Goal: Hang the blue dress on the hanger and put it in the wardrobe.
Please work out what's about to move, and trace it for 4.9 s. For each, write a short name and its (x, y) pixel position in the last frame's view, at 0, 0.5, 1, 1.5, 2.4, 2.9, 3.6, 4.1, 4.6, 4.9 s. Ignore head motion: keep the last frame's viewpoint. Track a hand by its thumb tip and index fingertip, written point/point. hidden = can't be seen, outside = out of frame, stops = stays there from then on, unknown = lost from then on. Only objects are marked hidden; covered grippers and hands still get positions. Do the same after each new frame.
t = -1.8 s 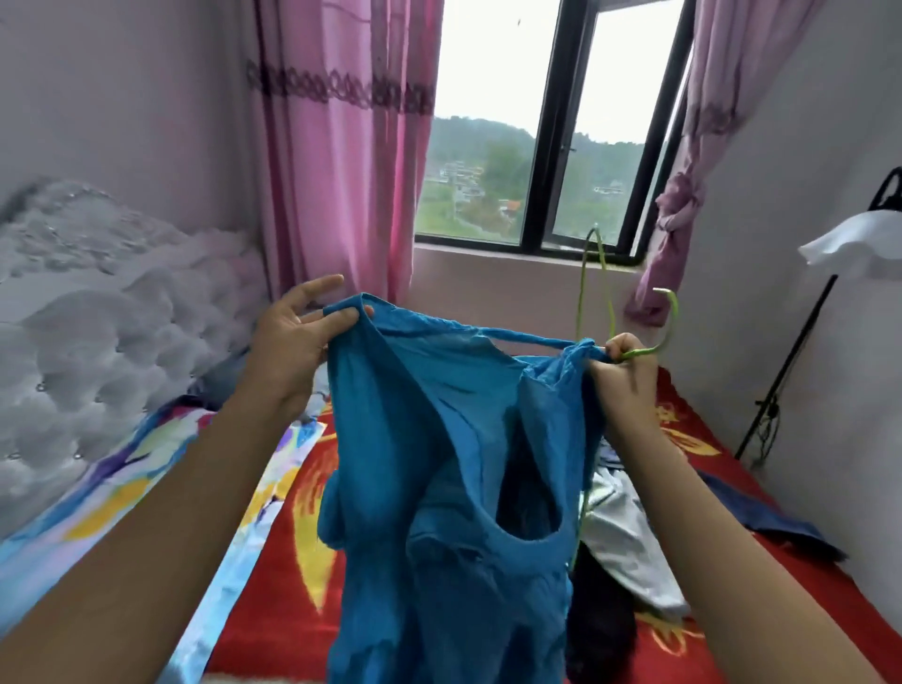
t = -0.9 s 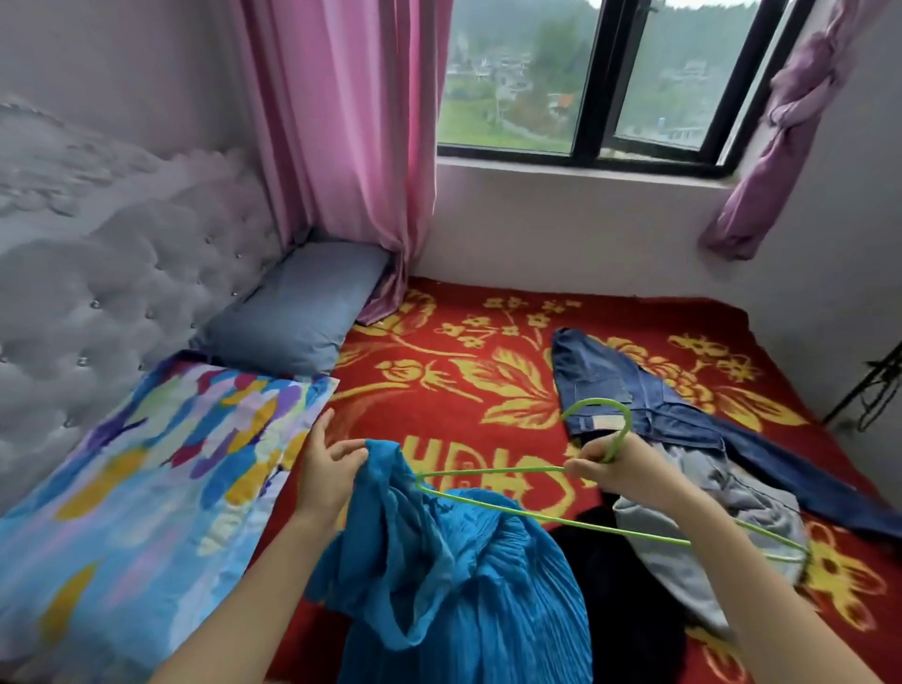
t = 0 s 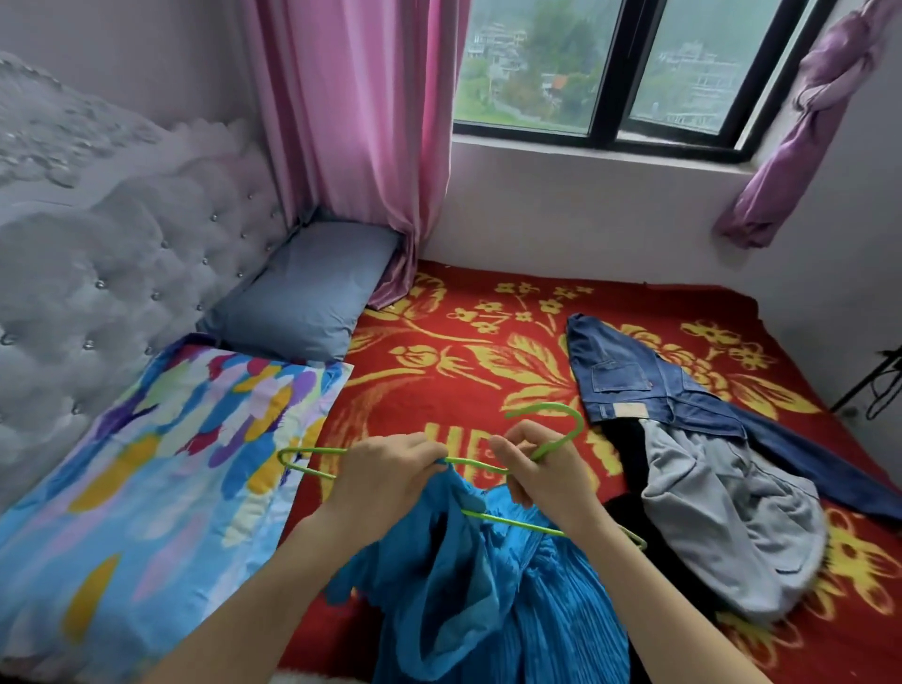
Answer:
blue dress: (486, 585) (466, 552) (455, 577) (460, 577) (455, 568) (461, 584) (421, 526) (254, 560) hidden hidden
green hanger: (486, 479) (424, 404) (402, 393) (382, 465) (358, 438) (378, 487) (337, 367) outside hidden hidden
left hand: (440, 471)/(437, 470) (371, 424)/(371, 411) (350, 426)/(345, 410) (318, 475)/(331, 447) (287, 466)/(291, 420) (312, 499)/(327, 481) (274, 387)/(279, 361) outside unknown
right hand: (487, 438)/(502, 461) (453, 550)/(463, 598) (493, 578)/(492, 580) (611, 529)/(613, 506) (609, 480)/(591, 470) (567, 452)/(547, 439) (504, 347)/(554, 383) (311, 272)/(385, 306) unknown

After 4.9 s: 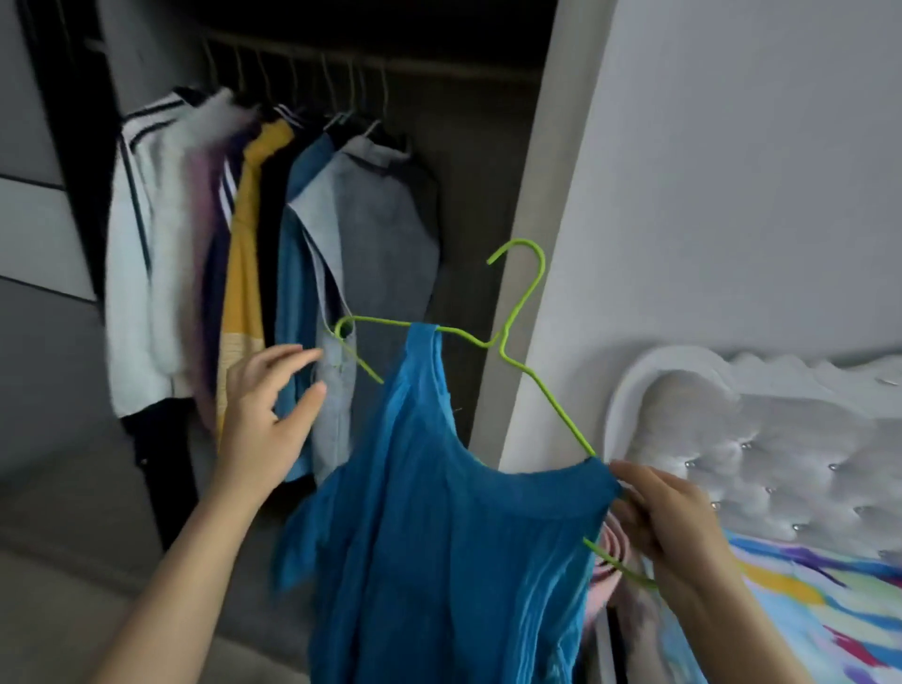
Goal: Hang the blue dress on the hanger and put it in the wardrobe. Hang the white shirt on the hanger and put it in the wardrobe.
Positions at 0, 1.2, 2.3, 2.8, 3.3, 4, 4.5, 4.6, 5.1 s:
blue dress: (444, 557) (392, 259) (353, 234) (353, 234) (353, 234) (353, 234) hidden hidden hidden
green hanger: (493, 367) (394, 93) (318, 94) (318, 94) (318, 94) (318, 94) hidden hidden hidden
purple hanger: hidden hidden (504, 120) (516, 142) (519, 123) (419, 246) (399, 526) outside hidden
left hand: (324, 385)/(319, 353) (313, 160)/(312, 130) (380, 136)/(392, 123) (379, 177)/(381, 187) (369, 179)/(374, 188) (421, 299)/(431, 228) (428, 485)/(491, 430) (405, 603)/(464, 563) unknown
right hand: (609, 468)/(616, 487) (411, 133)/(424, 116) (507, 148)/(533, 143) (520, 183)/(515, 206) (516, 155)/(512, 163) (465, 295)/(445, 295) outside unknown

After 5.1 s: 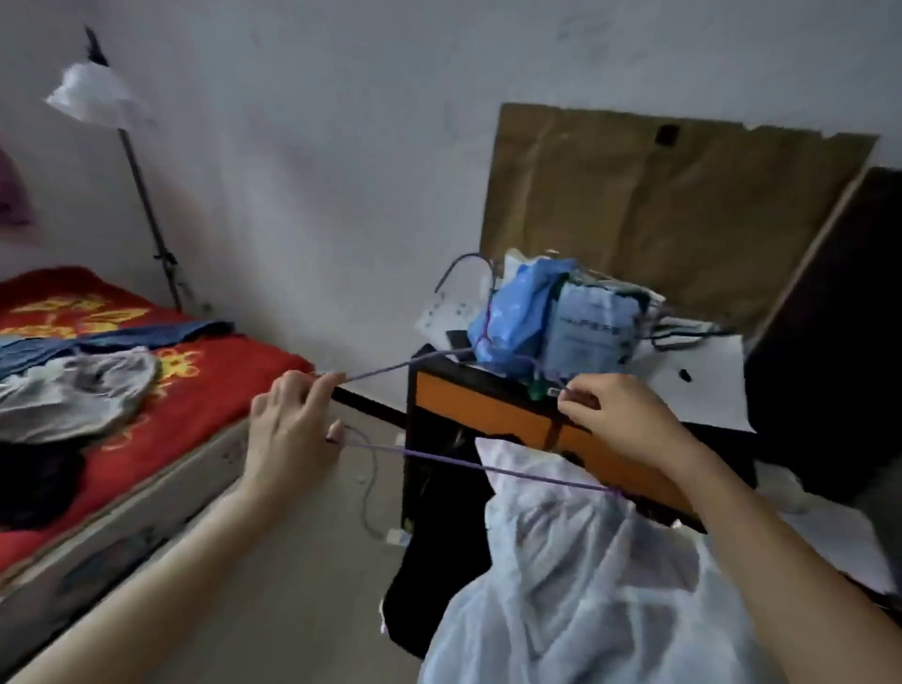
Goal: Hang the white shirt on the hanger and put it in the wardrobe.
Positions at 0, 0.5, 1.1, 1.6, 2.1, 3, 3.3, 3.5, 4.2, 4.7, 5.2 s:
purple hanger: (472, 388) outside (797, 564) (775, 461) (600, 349) outside outside outside outside outside outside
white shirt: (585, 585) (585, 585) (626, 620) (681, 638) (479, 658) outside outside outside outside outside outside
left hand: (327, 447)/(337, 379) (616, 510)/(586, 441) (532, 523)/(518, 506) (479, 472)/(491, 473) (168, 437)/(149, 426) unknown
right hand: (557, 398)/(566, 411) outside (696, 527)/(762, 536) (774, 489)/(782, 493) (607, 386)/(628, 414) outside outside outside outside outside outside

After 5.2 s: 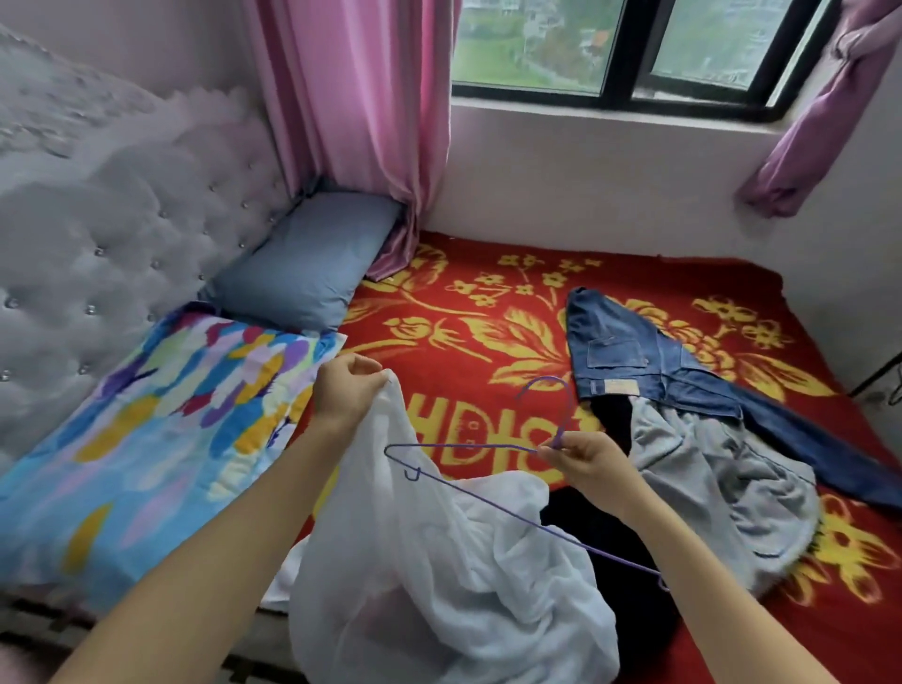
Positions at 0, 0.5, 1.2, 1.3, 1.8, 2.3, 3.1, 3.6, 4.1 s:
purple hanger: (536, 472) (513, 406) (475, 314) (460, 284) (425, 272) (318, 281) (378, 254) (370, 280) (307, 285)
white shirt: (437, 571) (455, 501) (407, 475) (395, 466) (330, 452) (372, 466) (413, 420) (381, 433) (332, 423)
left hand: (385, 371)/(380, 367) (420, 387)/(416, 375) (379, 284)/(382, 279) (357, 269)/(363, 261) (287, 257)/(300, 243) (182, 295)/(195, 270) (274, 284)/(274, 278) (249, 277)/(254, 267) (173, 307)/(187, 292)
right hand: (539, 450)/(547, 469) (520, 381)/(522, 403) (585, 390)/(571, 405) (556, 436)/(546, 444) (390, 447)/(374, 420) (508, 375)/(527, 377) (511, 379)/(522, 383) (503, 299)/(509, 318) (473, 271)/(475, 293)

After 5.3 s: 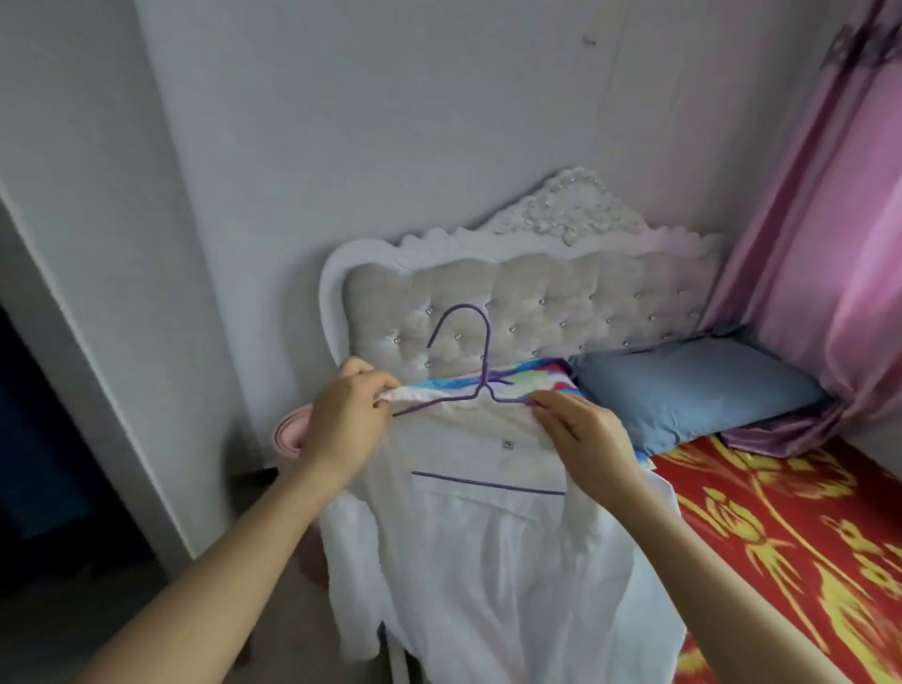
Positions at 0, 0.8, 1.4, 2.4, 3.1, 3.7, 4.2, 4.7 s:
purple hanger: (482, 416) (359, 442) outside outside outside outside outside outside
white shirt: (500, 550) (374, 561) (50, 615) outside outside (13, 369) outside outside
left hand: (369, 399)/(389, 388) (294, 426)/(286, 412) outside outside outside outside outside outside
right hand: (536, 401)/(525, 396) (454, 412)/(438, 409) (116, 446)/(82, 433) outside outside outside outside outside

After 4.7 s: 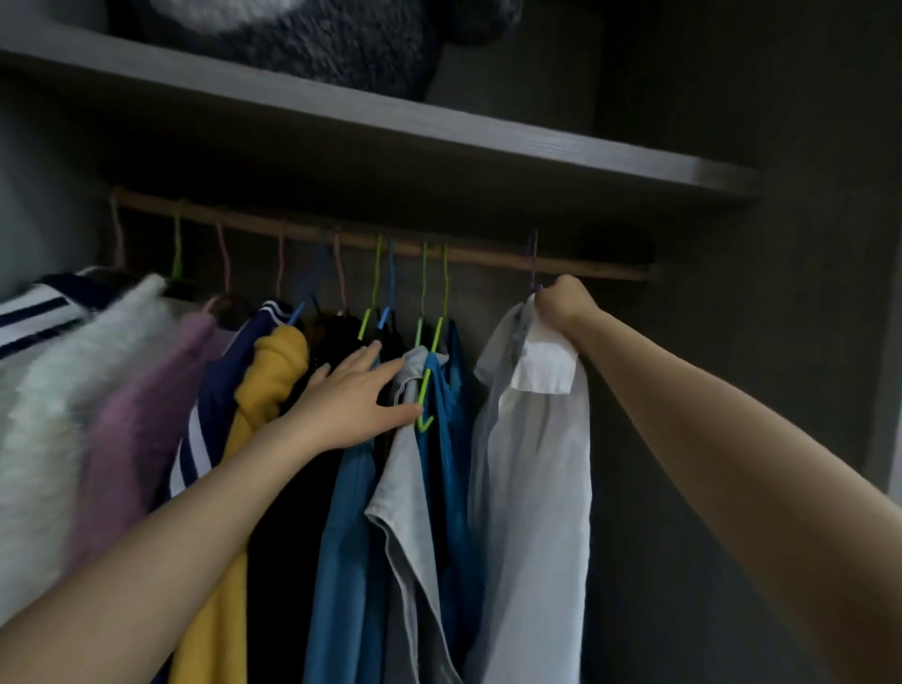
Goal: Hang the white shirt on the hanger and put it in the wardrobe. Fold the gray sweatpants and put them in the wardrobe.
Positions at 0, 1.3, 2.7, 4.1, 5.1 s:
purple hanger: (533, 282) (475, 299) hidden hidden hidden
white shirt: (533, 494) (495, 577) hidden hidden hidden
left hand: (423, 404)/(407, 350) (544, 426)/(527, 397) unknown
right hand: (536, 293)/(535, 297) (581, 357)/(581, 363) unknown

